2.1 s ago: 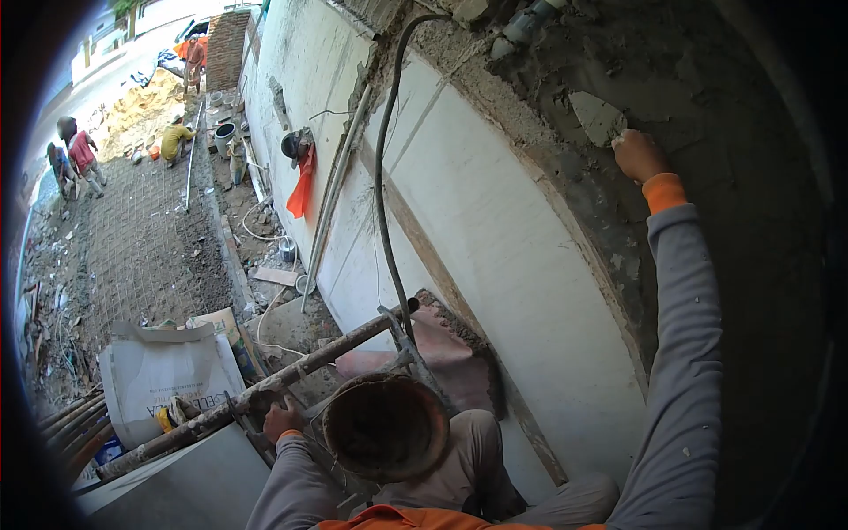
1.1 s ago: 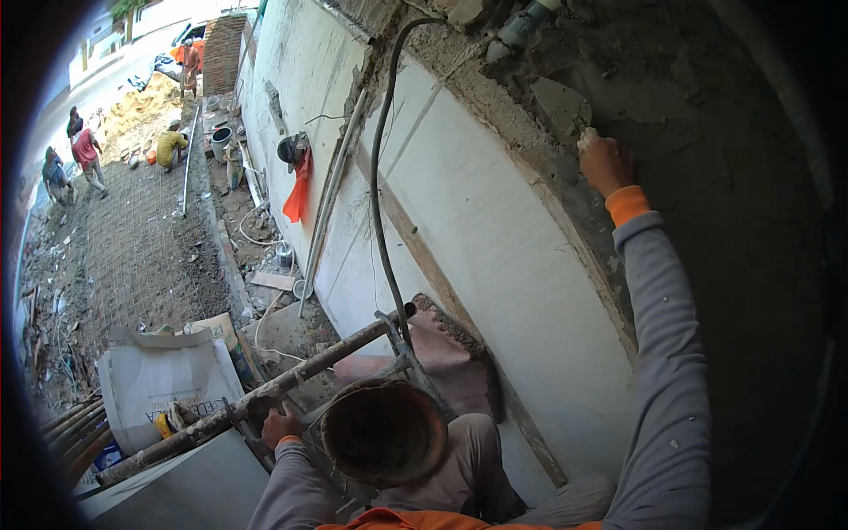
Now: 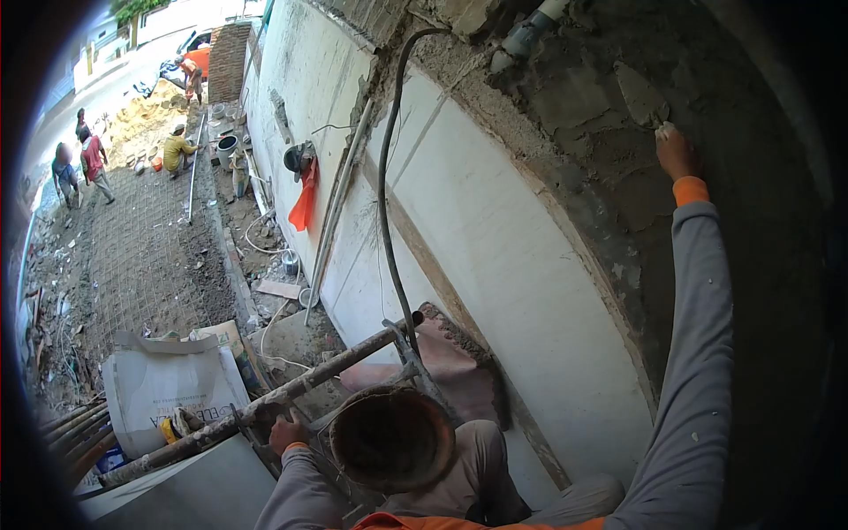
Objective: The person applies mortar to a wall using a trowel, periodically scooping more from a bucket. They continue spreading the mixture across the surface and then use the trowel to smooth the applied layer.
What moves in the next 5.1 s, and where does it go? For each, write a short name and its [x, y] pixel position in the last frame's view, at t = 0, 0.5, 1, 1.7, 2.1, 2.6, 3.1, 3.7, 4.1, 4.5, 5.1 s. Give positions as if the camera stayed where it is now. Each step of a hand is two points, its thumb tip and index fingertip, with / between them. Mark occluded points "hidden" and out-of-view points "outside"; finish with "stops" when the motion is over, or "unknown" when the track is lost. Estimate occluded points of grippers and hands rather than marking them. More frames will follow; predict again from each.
pointed trowel with wooden handle: [647, 103] [639, 115] [619, 101] [604, 129] [631, 118] [662, 95] [698, 141] [445, 440] [411, 428] [403, 437] [408, 411]
right hand: [657, 129]/[661, 127] [658, 137]/[663, 136] [638, 126]/[644, 124] [613, 161]/[620, 159] [640, 160]/[646, 157] [676, 138]/[683, 138] [707, 171]/[710, 188] [491, 470]/[499, 450] [439, 445]/[442, 442] [450, 462]/[455, 449] [440, 419]/[443, 416]

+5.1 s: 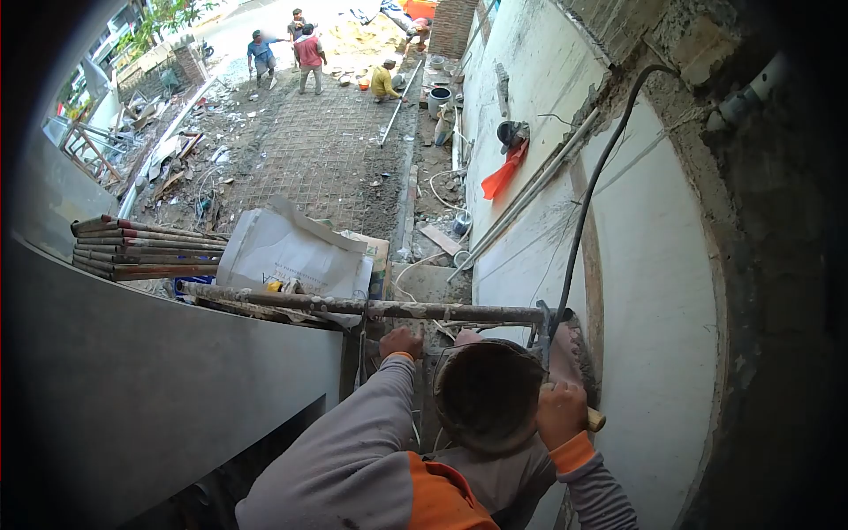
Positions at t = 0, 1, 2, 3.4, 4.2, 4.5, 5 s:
pointed trowel with wooden handle: [527, 376] [515, 408] [507, 412] [513, 417] [519, 398] [512, 409] [496, 417]
right hand: [548, 398]/[552, 397] [532, 440]/[536, 437] [521, 438]/[528, 431] [529, 443]/[539, 435] [542, 423]/[546, 421] [535, 443]/[538, 438] [522, 447]/[529, 440]

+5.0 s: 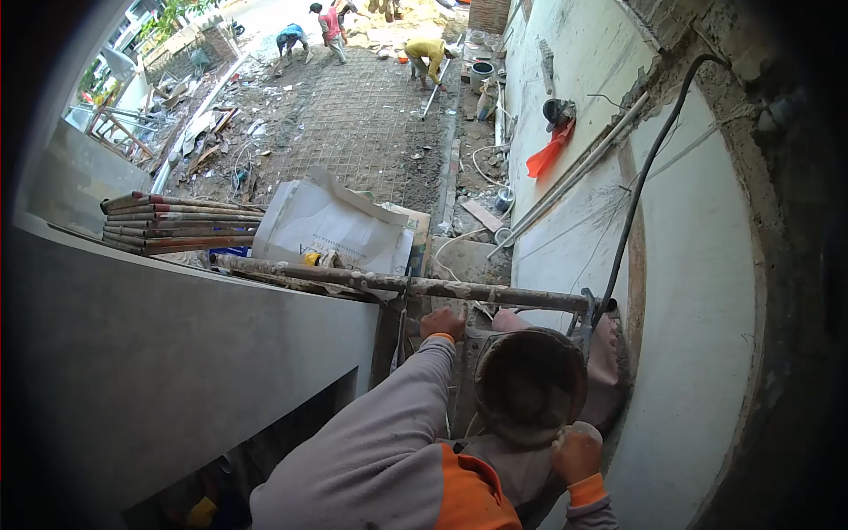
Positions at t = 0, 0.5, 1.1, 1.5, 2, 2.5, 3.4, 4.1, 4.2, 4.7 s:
pointed trowel with wooden handle: [534, 408] [524, 406] [533, 409] [551, 414] [791, 261] hidden hidden hidden hidden hidden
right hand: [556, 442]/[563, 436] [536, 446]/[543, 436] [544, 450]/[549, 442] [563, 465]/[574, 453] [808, 351]/[811, 341] unknown

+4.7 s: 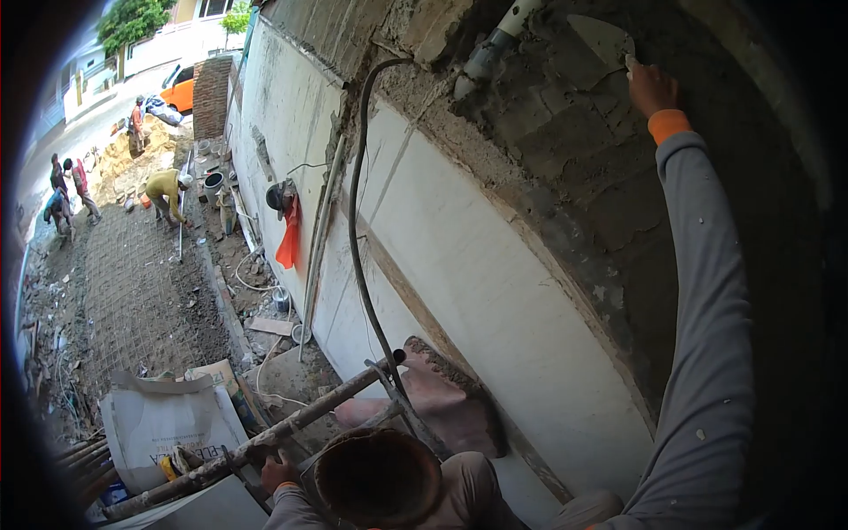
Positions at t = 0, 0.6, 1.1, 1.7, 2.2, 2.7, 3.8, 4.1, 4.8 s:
pointed trowel with wooden handle: [610, 45] [674, 52] [588, 94] [713, 80] [712, 106] [651, 146] [430, 490] [430, 473] [402, 485]
right hand: [628, 72]/[629, 59] [690, 82]/[690, 69] [624, 131]/[617, 109] [730, 129]/[725, 104] [734, 159]/[732, 136] [680, 188]/[678, 169] [490, 512]/[498, 492] [483, 505]/[486, 490] [450, 499]/[450, 489]

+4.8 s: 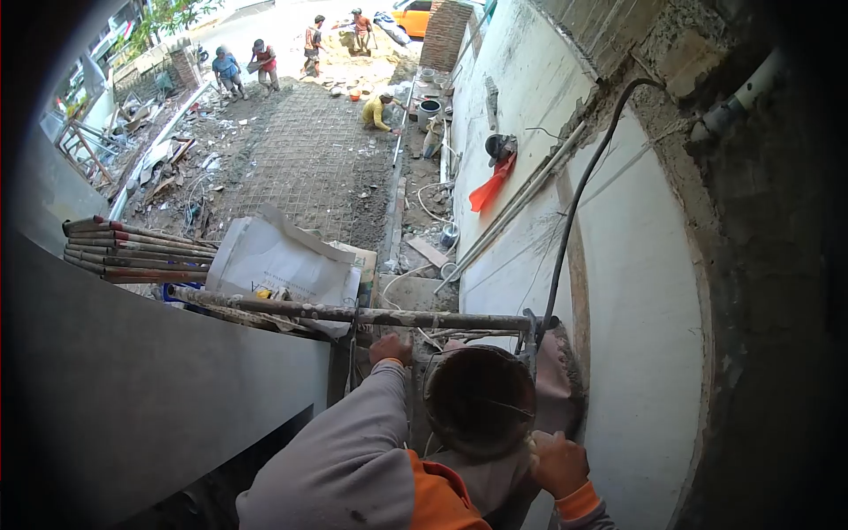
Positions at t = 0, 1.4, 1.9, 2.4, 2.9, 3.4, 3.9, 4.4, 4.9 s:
pointed trowel with wooden handle: [510, 412] [506, 412] [497, 409] [519, 393] [495, 411] [496, 394] [486, 409] [509, 408] [480, 423]
right hand: [537, 448]/[541, 440] [527, 456]/[532, 434] [512, 434]/[516, 428] [540, 422]/[545, 421] [517, 441]/[520, 439] [514, 420]/[516, 421] [515, 441]/[523, 437] [519, 436]/[529, 433] [494, 449]/[500, 445]

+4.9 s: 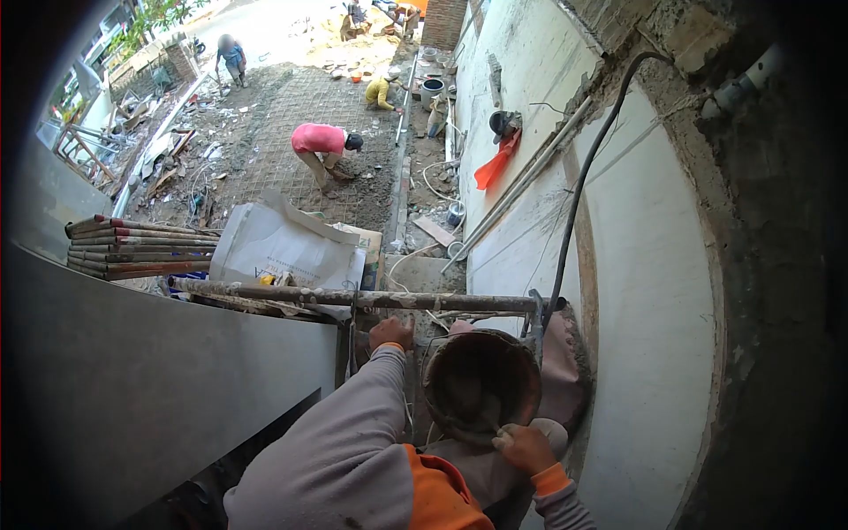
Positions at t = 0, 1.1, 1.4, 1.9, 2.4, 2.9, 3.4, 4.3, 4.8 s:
pointed trowel with wooden handle: [482, 411] [492, 409] [522, 389] [477, 410] [518, 389] [480, 408] [475, 398] [659, 301] [754, 137]
right hand: [496, 438]/[503, 434] [513, 439]/[524, 430] [543, 426]/[549, 423] [506, 445]/[510, 433] [546, 425]/[547, 418] [496, 446]/[500, 433] [511, 451]/[513, 435] [685, 379]/[700, 361] [749, 168]/[751, 181]

